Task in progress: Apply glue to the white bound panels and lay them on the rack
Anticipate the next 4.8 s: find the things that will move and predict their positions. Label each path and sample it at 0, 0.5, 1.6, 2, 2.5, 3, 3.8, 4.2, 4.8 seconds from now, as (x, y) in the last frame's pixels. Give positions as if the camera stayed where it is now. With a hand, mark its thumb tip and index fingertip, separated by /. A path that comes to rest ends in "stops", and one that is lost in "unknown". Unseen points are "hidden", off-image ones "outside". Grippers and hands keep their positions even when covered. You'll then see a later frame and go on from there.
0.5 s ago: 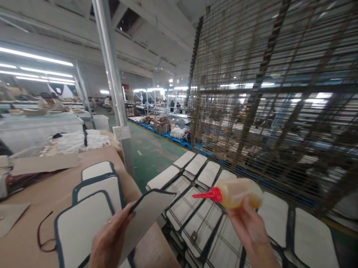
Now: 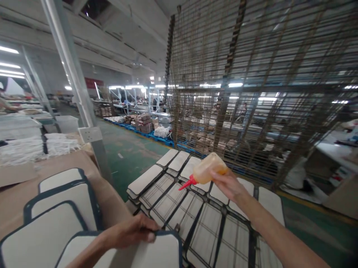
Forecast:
glue squeeze bottle with red nozzle: (208, 169) (235, 179) (178, 170) (177, 172) (182, 174) (192, 171) (193, 177) (193, 184) (195, 190)
white panel with dark binding: (131, 255) hidden (89, 253) (86, 254) (88, 259) (83, 249) (69, 251) (62, 256) (68, 255)
right hand: (212, 171)/(212, 155) (243, 184)/(237, 161) (183, 174)/(174, 154) (181, 175)/(172, 155) (187, 178)/(176, 155) (196, 176)/(189, 153) (195, 182)/(195, 162) (195, 189)/(194, 166) (198, 198)/(198, 174)

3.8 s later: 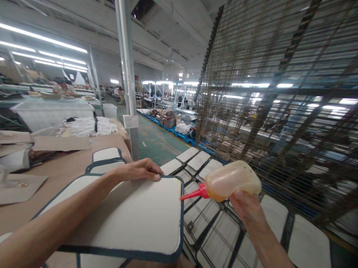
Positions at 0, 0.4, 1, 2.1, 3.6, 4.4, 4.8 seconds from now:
glue squeeze bottle with red nozzle: (230, 182) (230, 188) (232, 195) (231, 190) (218, 191) (215, 196) (213, 199)
white panel with dark binding: (123, 213) (118, 214) (120, 215) (133, 215) (137, 213) (142, 203) (146, 198)
left hand: (163, 180)/(165, 186) (160, 179)/(161, 185) (155, 176)/(156, 182) (152, 171)/(153, 170) (156, 165)/(152, 165) (159, 157)/(155, 157) (159, 154)/(155, 154)
right hand: (234, 188)/(233, 166) (235, 194)/(231, 170) (237, 204)/(235, 179) (231, 193)/(236, 181) (218, 196)/(224, 182) (217, 201)/(220, 184) (215, 206)/(219, 184)

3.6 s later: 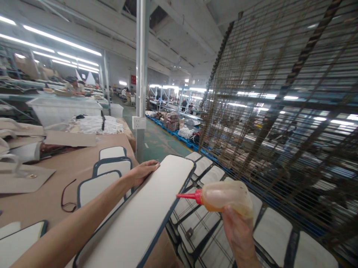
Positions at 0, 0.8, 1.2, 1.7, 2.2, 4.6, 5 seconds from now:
glue squeeze bottle with red nozzle: (225, 197) (221, 201) (219, 205) (217, 209) (215, 213) (224, 203) (223, 203)
white panel with dark binding: (143, 212) (147, 203) (151, 199) (153, 194) (154, 189) (199, 176) (201, 179)
left hand: (163, 167)/(159, 167) (166, 159)/(162, 159) (166, 156)/(162, 156) (163, 155)/(161, 155) (161, 152)/(160, 153) (173, 179)/(178, 179) (167, 191)/(169, 189)
right hand: (225, 202)/(231, 189) (224, 206)/(227, 190) (221, 211)/(225, 191) (220, 217)/(223, 194) (218, 222)/(222, 197) (233, 206)/(226, 202) (229, 204)/(224, 198)

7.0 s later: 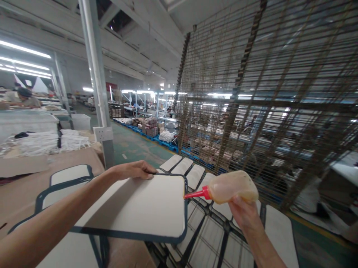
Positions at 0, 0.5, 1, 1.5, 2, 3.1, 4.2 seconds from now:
glue squeeze bottle with red nozzle: (231, 188) (228, 194) (226, 197) (225, 197) (222, 194) (206, 197) (194, 205)
white panel with dark binding: (137, 205) (129, 203) (127, 200) (125, 207) (132, 209) (135, 215) (138, 206)
left hand: (156, 179)/(161, 184) (150, 178)/(156, 181) (146, 175)/(153, 178) (144, 176)/(151, 178) (147, 179)/(151, 180) (148, 178)/(149, 179) (149, 173)/(148, 173)
right hand: (233, 192)/(233, 177) (231, 200)/(227, 176) (227, 205)/(226, 182) (225, 200)/(230, 187) (220, 197)/(232, 186) (206, 198)/(214, 189) (193, 210)/(201, 195)

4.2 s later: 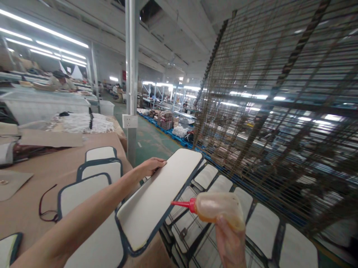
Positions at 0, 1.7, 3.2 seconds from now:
glue squeeze bottle with red nozzle: (218, 208) hidden (258, 216)
white panel with dark binding: (160, 195) (175, 203) (198, 224)
left hand: (172, 165)/(170, 166) (182, 180)/(182, 177) (207, 196)/(206, 188)

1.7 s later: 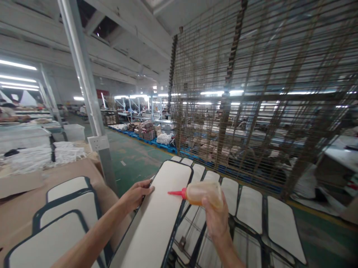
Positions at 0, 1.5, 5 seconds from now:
glue squeeze bottle with red nozzle: hidden (229, 201) (199, 184)
white panel with dark binding: (157, 216) (181, 230) (167, 184)
left hand: (158, 191)/(160, 187) (184, 199)/(185, 190) (159, 193)/(155, 187)

